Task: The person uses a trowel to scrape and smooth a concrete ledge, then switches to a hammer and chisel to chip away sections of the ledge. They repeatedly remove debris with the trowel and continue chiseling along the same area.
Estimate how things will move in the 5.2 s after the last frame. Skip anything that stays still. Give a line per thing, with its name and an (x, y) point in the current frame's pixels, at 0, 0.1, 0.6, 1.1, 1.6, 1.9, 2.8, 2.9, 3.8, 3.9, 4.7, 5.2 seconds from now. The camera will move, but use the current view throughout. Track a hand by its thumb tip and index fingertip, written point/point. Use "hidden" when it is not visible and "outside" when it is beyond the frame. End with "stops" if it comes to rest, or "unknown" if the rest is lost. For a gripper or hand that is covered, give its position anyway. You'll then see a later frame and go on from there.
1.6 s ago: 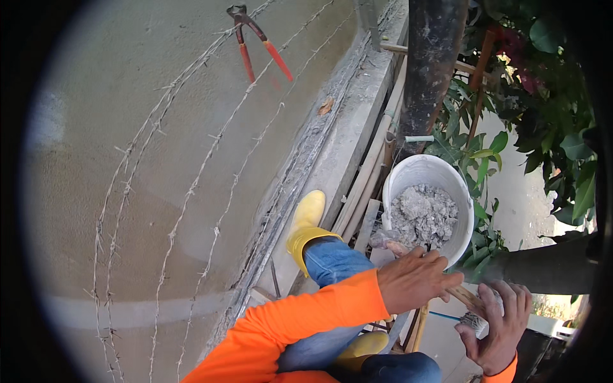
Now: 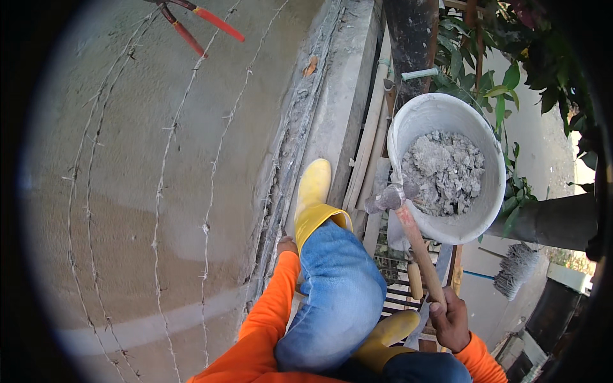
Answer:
ball-peen hammer with wooden handle: (416, 241) (416, 241) (415, 245) (402, 236) (351, 203) (332, 180) (312, 78) (309, 75) (308, 67) (308, 71) (322, 75) (319, 78)
steel chisel: hidden hidden hidden (271, 241) (279, 67) (290, 67) (293, 74) (294, 74) (285, 76) (290, 80) (287, 75) (298, 71)
left hand: (288, 240)/(291, 242) (289, 242)/(292, 243) (288, 240)/(290, 243) (278, 243)/(281, 235) (291, 64)/(289, 64) (293, 66)/(291, 64) (295, 76)/(295, 72) (294, 77)/(294, 75) (286, 77)/(288, 75) (287, 79)/(289, 76) (286, 73)/(288, 72) (295, 72)/(299, 68)
right hand: (432, 303)/(432, 305) (431, 304)/(431, 306) (428, 303)/(428, 306) (421, 299)/(421, 298) (367, 268)/(371, 269) (334, 233)/(340, 234) (320, 114)/(329, 121) (316, 105)/(326, 110) (318, 108)/(328, 111) (318, 110)/(329, 113) (326, 113)/(335, 118) (323, 107)/(332, 111)

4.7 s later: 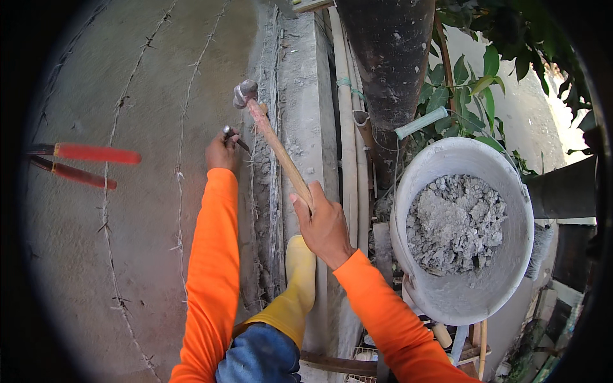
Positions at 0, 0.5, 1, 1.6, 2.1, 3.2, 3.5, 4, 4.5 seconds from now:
ball-peen hammer with wooden handle: (275, 144) (272, 142) (263, 121) (263, 139) (285, 147) (269, 156) (270, 149) (267, 156) (269, 167)
steel chisel: (236, 140) (247, 129) (247, 128) (246, 129) (251, 130) (247, 139) (244, 139) (249, 151) (244, 148)
left hand: (234, 138)/(235, 135) (244, 131)/(248, 125) (248, 130)/(248, 126) (247, 127)/(246, 125) (250, 127)/(249, 126) (248, 137)/(246, 136) (246, 140)/(246, 136) (249, 151)/(248, 149) (243, 149)/(242, 147)
right hand: (295, 197)/(308, 198) (289, 183)/(301, 182) (285, 176)/(295, 172) (285, 178)/(293, 174) (298, 185)/(310, 185) (287, 197)/(299, 195) (288, 202)/(300, 201) stops

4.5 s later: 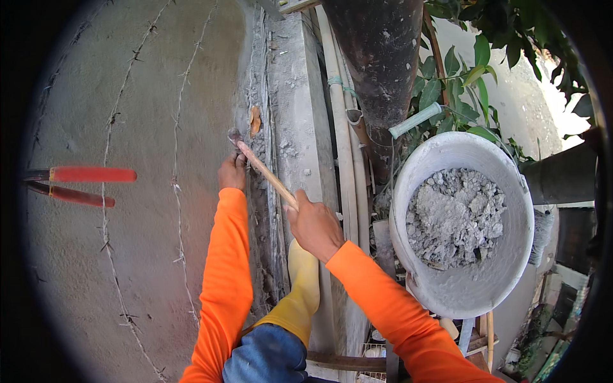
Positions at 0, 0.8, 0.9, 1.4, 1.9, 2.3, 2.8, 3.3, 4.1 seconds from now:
ball-peen hammer with wooden handle: (265, 172) (274, 162) (287, 161) (322, 187) (315, 192) (309, 186) (327, 178) (296, 183) (309, 174)
steel chisel: (239, 154) (213, 143) (223, 156) (278, 196) (271, 185) (273, 180) (265, 173) (264, 167) (287, 179)
left hand: (238, 155)/(237, 153) (206, 149)/(208, 136) (220, 163)/(222, 150) (280, 213)/(286, 198) (279, 191)/(278, 184) (276, 176)/(277, 172) (264, 169)/(269, 164) (261, 163)/(265, 156) (303, 173)/(310, 170)
right hand: (290, 207)/(301, 205) (294, 215)/(308, 215) (303, 221)/(316, 221) (325, 235)/(335, 237) (320, 239)/(332, 240) (316, 233)/(326, 237) (315, 228)/(323, 226) (308, 218)/(317, 218) (317, 218)/(327, 220)

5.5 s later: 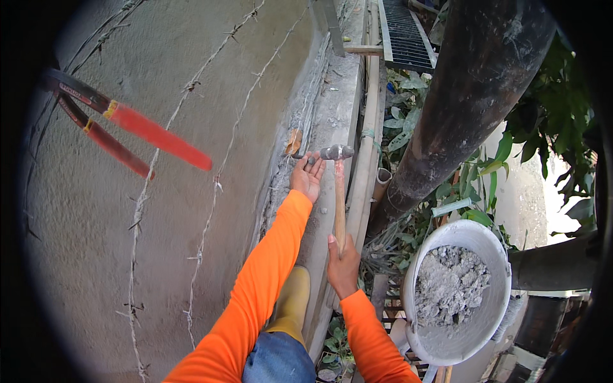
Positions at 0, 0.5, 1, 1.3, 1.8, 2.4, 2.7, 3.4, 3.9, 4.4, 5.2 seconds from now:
ball-peen hammer with wooden handle: (340, 196) (339, 190) (345, 198) (338, 232) (394, 381) outside stops
steel chisel: (304, 159) (297, 151) (310, 163) (313, 170) (319, 196) (308, 228) (293, 226) (296, 223) (283, 228) (275, 226) (272, 226)
pointed trowel with wooden handle: (403, 342) (403, 342) (403, 342) (403, 342) (403, 342) (403, 342) (407, 357) (351, 339) (324, 232) (281, 228) (281, 215)
left hand: (305, 157)/(310, 153) (294, 151)/(304, 144) (318, 166)/(324, 165) (323, 184)/(327, 181) (319, 213)/(322, 219) (307, 240)/(301, 239) (294, 235)/(298, 241) (298, 232)/(303, 239) (286, 236)/(289, 246) (277, 235)/(281, 247) (273, 235)/(278, 246)
right hand: (331, 237)/(336, 243) (321, 226)/(327, 230) (331, 237)/(335, 244) (321, 276)/(327, 280) outside outside outside/(423, 365) (362, 375)/(368, 357) (325, 260)/(327, 262) (297, 248)/(301, 249) (295, 236)/(300, 236)

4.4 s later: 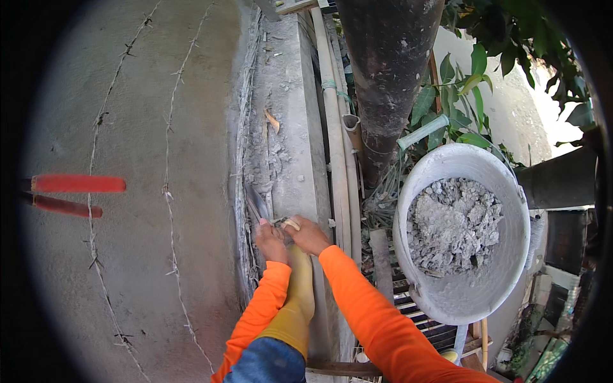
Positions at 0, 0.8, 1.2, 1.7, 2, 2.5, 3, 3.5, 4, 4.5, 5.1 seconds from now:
ball-peen hammer with wooden handle: (422, 361) (422, 361) (422, 361) (422, 361) (422, 361) (422, 361) (422, 361) (422, 361) (422, 361) (418, 349) (391, 353)
steel chisel: (256, 211) (253, 212) (252, 211) (250, 212) (251, 212) (253, 211) (276, 198) (302, 184) (272, 186) (216, 150) (235, 144)
pointed trowel with wooden handle: (265, 211) (262, 197) (261, 188) (256, 166) (259, 178) (276, 178) (285, 223) (498, 241) (488, 248) stops
left hand: (261, 219)/(269, 230) (257, 221)/(266, 230) (257, 222)/(266, 229) (255, 221)/(264, 230) (255, 220)/(265, 230) (257, 219)/(266, 229) (277, 215)/(284, 217) (307, 202)/(313, 195) (281, 178)/(282, 172) (218, 142)/(220, 142) (239, 140)/(238, 139)
right hand: (285, 226)/(292, 225) (278, 214)/(286, 212) (275, 207)/(283, 206) (270, 183)/(278, 185) (273, 196)/(280, 198) (288, 203)/(290, 209) (293, 275)/(310, 258) (490, 330)/(508, 306) (508, 312)/(518, 281) (416, 372)/(417, 354) (391, 361)/(393, 343)

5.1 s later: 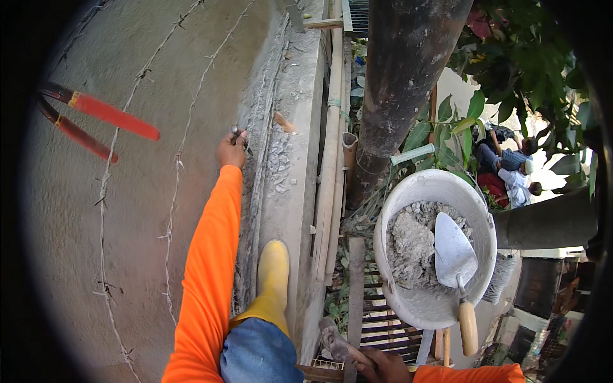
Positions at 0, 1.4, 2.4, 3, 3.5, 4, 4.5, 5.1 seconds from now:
ball-peen hammer with wooden handle: (356, 355) (270, 144) (260, 158) (274, 150) (328, 197) (324, 208) (321, 205) (326, 219)
steel chisel: (239, 137) (240, 141) (232, 145) (222, 130) (279, 162) (288, 171) (288, 169) (285, 182)
left hand: (245, 134)/(243, 133) (236, 136)/(235, 136) (233, 146)/(230, 141) (222, 128)/(224, 125) (290, 179)/(302, 163) (285, 184)/(296, 168) (286, 180)/(294, 165) (291, 197)/(302, 181)
right hand: (356, 362)/(359, 345) (274, 160)/(277, 146) (269, 168)/(268, 156) (275, 166)/(270, 157) (322, 203)/(320, 196) (316, 214)/(315, 207) (310, 211)/(310, 209) (319, 220)/(316, 214)

